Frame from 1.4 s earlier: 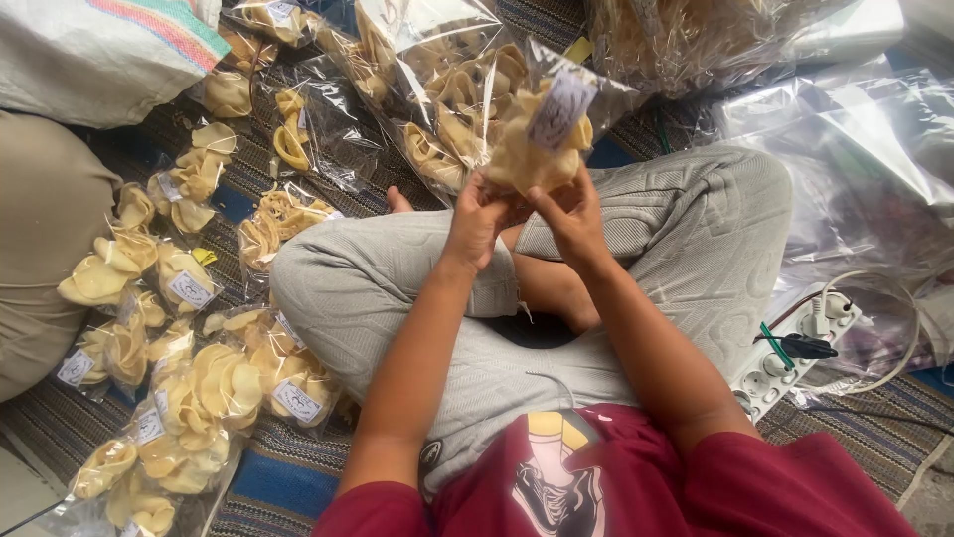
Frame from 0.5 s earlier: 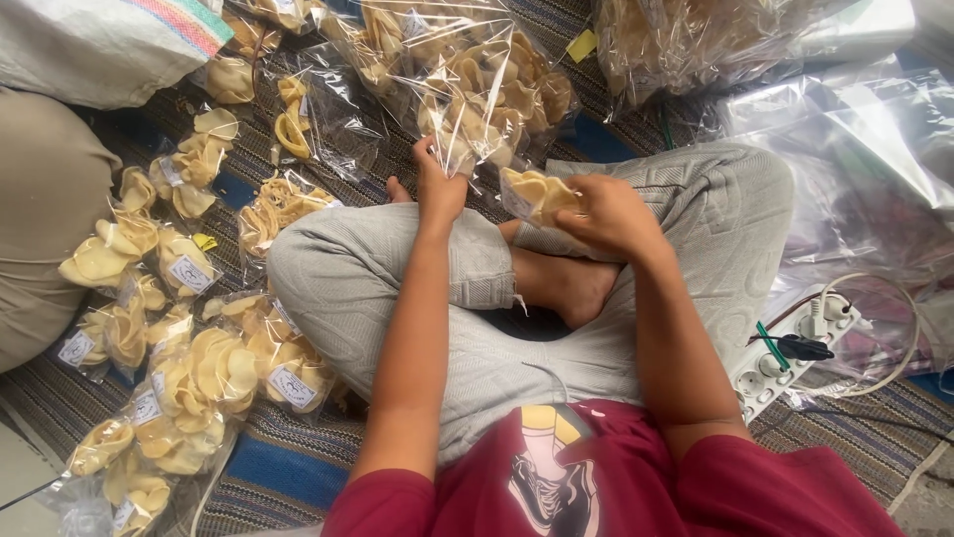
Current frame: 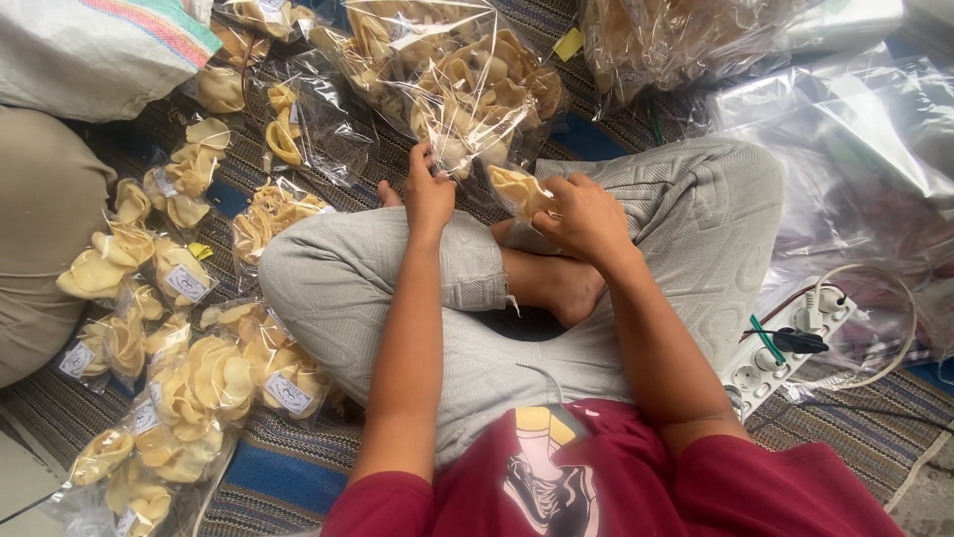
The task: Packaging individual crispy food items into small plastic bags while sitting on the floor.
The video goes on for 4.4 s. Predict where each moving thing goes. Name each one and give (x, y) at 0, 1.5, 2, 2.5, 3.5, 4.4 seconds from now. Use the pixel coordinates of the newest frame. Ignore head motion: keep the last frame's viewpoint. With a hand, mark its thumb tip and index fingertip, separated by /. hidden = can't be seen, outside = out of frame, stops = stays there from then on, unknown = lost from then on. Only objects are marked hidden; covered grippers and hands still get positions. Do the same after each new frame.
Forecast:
small labeled packet of crackers: (520, 191) (469, 148) (444, 150) (425, 133) (447, 138) hidden
large clear bag of cracker packets: (465, 87) (455, 92) (452, 92) (439, 79) (438, 87) (430, 88)
left hand: (446, 180)/(431, 145) (452, 194)/(410, 142) (441, 190)/(409, 154) (440, 179)/(403, 156) (428, 194)/(397, 158) (427, 196)/(394, 160)
right hand: (538, 216)/(546, 192) (463, 192)/(467, 170) (447, 205)/(450, 164) (436, 211)/(426, 139) (446, 179)/(457, 178) (457, 197)/(449, 191)

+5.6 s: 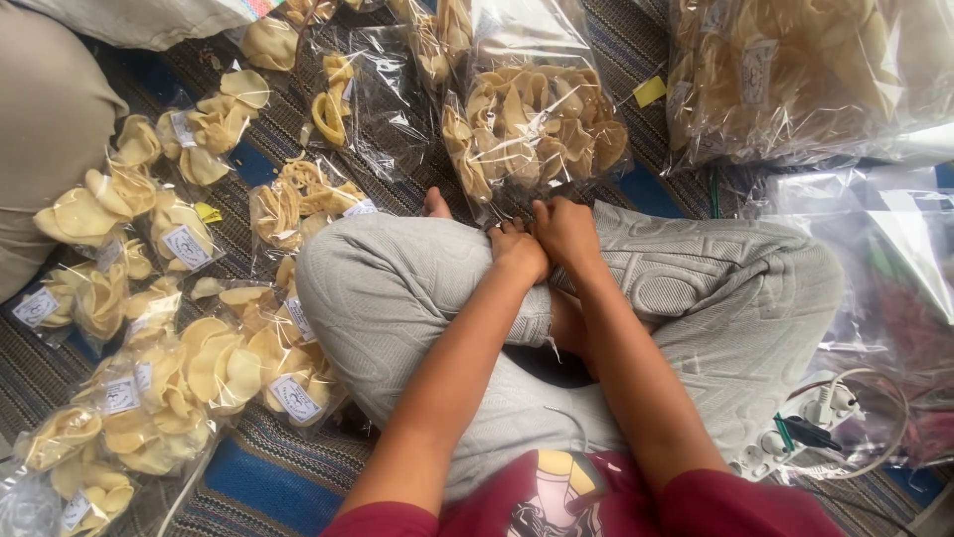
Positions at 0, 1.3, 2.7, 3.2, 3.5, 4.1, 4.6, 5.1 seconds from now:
left hand: (531, 250)/(528, 230) (551, 258)/(546, 232) (567, 249)/(554, 224) (561, 239)/(548, 220) (570, 232)/(543, 222) (585, 258)/(589, 237) (558, 238)/(551, 222) (561, 245)/(567, 218)
right hand: (534, 205)/(547, 215) (533, 174)/(587, 126) (524, 175)/(550, 154) (519, 229)/(521, 226) (526, 212)/(537, 198) (487, 208)/(484, 201) (526, 221)/(526, 225) (564, 196)/(570, 204)

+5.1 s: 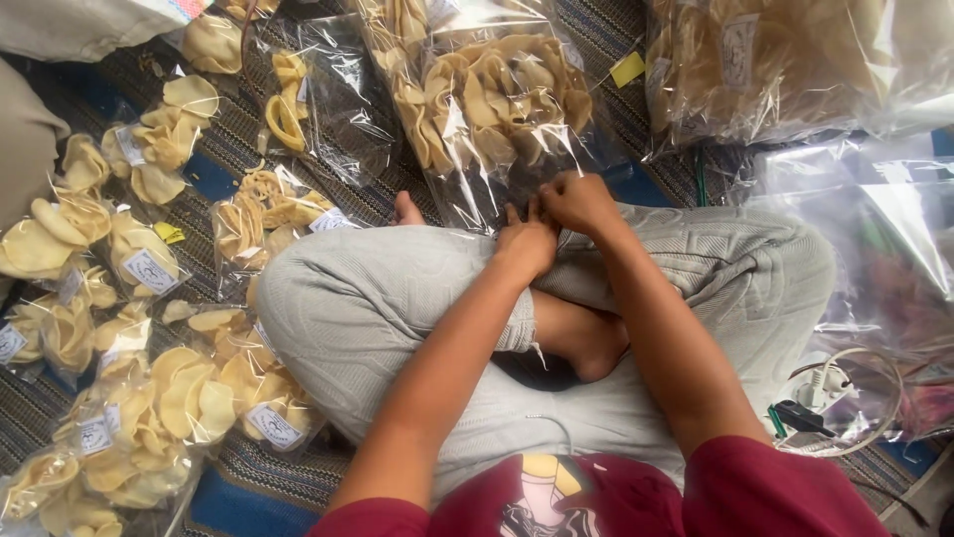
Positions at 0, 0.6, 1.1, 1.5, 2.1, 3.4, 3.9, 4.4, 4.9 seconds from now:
large clear bag of cracker packets: (504, 104) (499, 95) (496, 96) (495, 98) (492, 93) (485, 88) (550, 207) (561, 251) (562, 256)
left hand: (544, 243)/(548, 213) (555, 203)/(551, 207) (552, 210)/(551, 208) (553, 208)/(551, 200) (549, 207)/(546, 193) (451, 185)/(419, 151) (440, 280)/(454, 249) (473, 343)/(446, 279) (452, 338)/(438, 276)
right hand: (543, 194)/(550, 200) (510, 159)/(568, 110) (515, 149)/(568, 71) (543, 156)/(554, 142) (546, 153)/(557, 138) (611, 125)/(608, 123) (686, 293)/(683, 295) (549, 384)/(547, 379) (471, 371)/(470, 368)

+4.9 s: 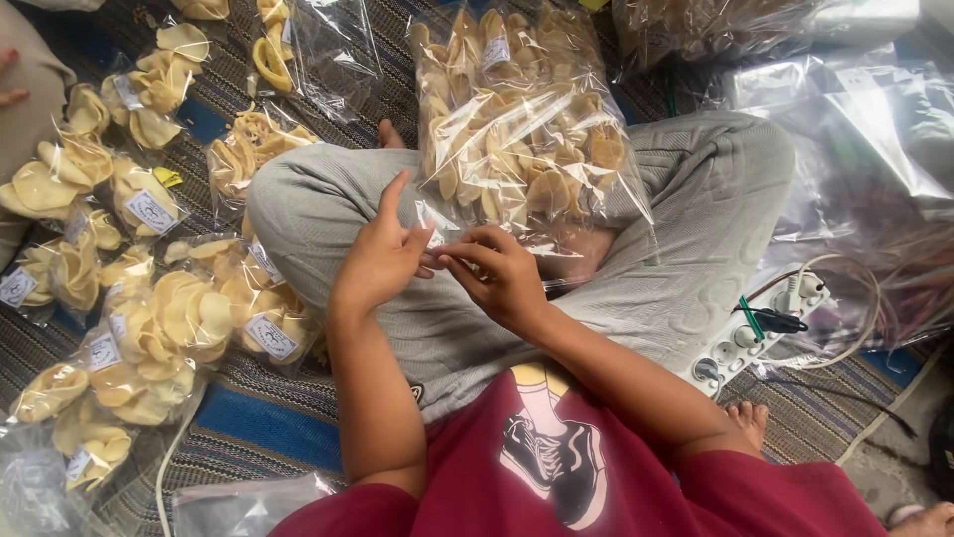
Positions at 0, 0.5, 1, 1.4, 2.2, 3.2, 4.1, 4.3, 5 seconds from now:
thin plastic adhesive backing strip: hidden hidden hidden (438, 252) (452, 268) (880, 346) hidden hidden hidden
left hand: (426, 226)/(410, 175) (427, 227)/(404, 178) (424, 229)/(405, 171) (423, 224)/(403, 171) (409, 225)/(394, 179) (403, 237)/(383, 188) (416, 254)/(400, 204) (419, 268)/(390, 205) (394, 272)/(408, 252)
right hand: (444, 254)/(442, 248) (443, 253)/(437, 258) (446, 250)/(446, 256) (445, 252)/(444, 260) (481, 309)/(482, 312) (929, 382)/(929, 370) unknown

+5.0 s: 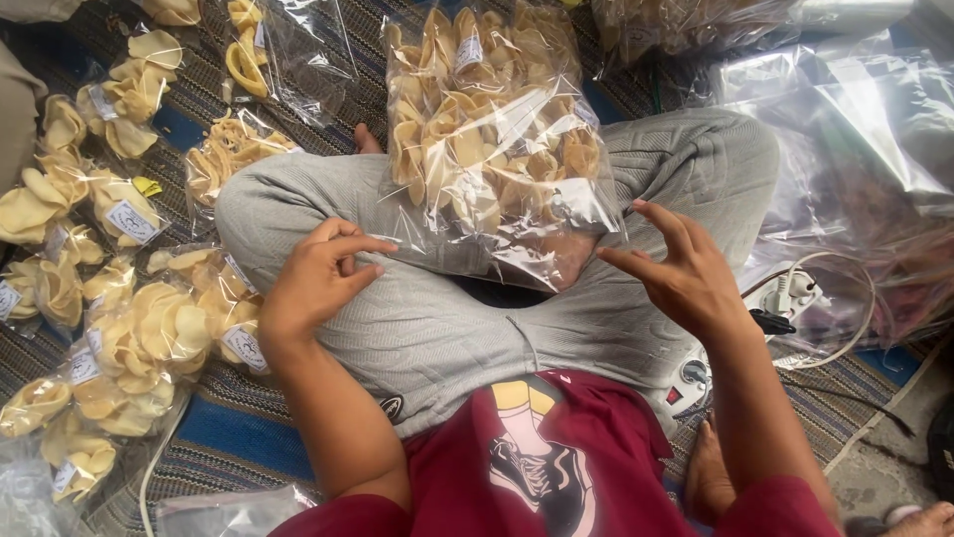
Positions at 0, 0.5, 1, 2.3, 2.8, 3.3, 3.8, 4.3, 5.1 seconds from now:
large clear bag of cracker packets: (496, 137) (490, 132) (483, 160) (431, 63) (423, 67) (451, 51) (463, 36) stops
left hand: (377, 273)/(390, 252) (382, 248)/(379, 253) (282, 177)/(277, 178) (259, 16)/(245, 15) (258, 25)/(249, 20) (266, 22)/(247, 12) (274, 16)/outside (322, 31)/(309, 24) (261, 22)/(277, 30)
right hand: (642, 245)/(613, 251) (640, 206)/(633, 212) (705, 162)/(716, 159) (530, 72)/(478, 79) (476, 83)/(427, 27) outside (684, 11)/outside (676, 12)/outside outside

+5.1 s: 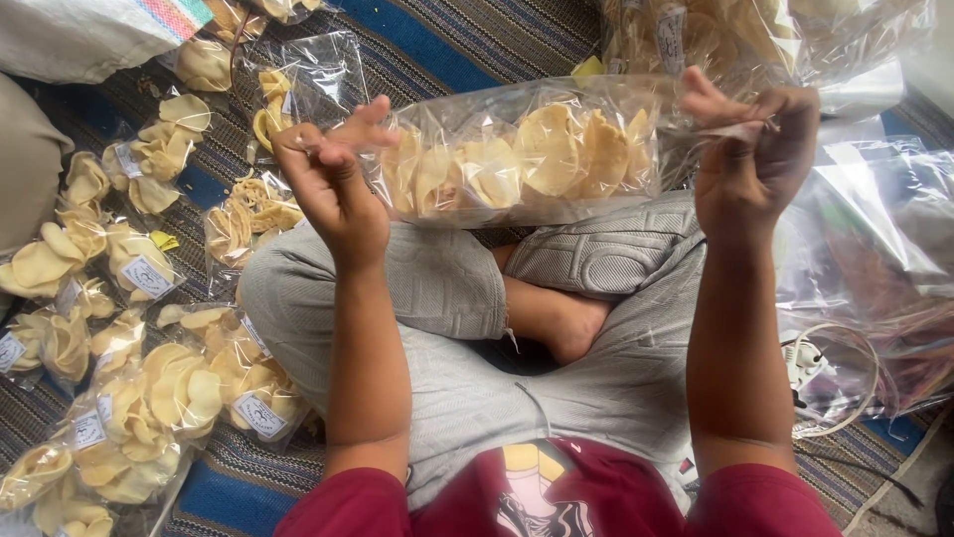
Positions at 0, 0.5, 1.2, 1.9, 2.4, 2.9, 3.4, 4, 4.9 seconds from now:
large clear bag of cracker packets: (517, 157) (520, 173) (516, 164) (512, 172) (528, 201) (523, 201) (526, 237) (535, 244) (521, 220)
left hand: (321, 147)/(331, 146) (325, 136)/(339, 134) (314, 150)/(313, 146) (308, 143)/(326, 142) (327, 159)/(351, 168) (344, 146)/(365, 154) (356, 229)/(370, 237) (376, 278)/(390, 277) (386, 278)/(394, 292)
right hand: (736, 119)/(758, 114) (708, 147)/(707, 90) (727, 140)/(728, 111) (743, 120)/(734, 121) (750, 144)/(727, 150) (740, 143)/(724, 146) (731, 205)/(716, 210) (743, 273)/(726, 278) (678, 277)/(669, 294)

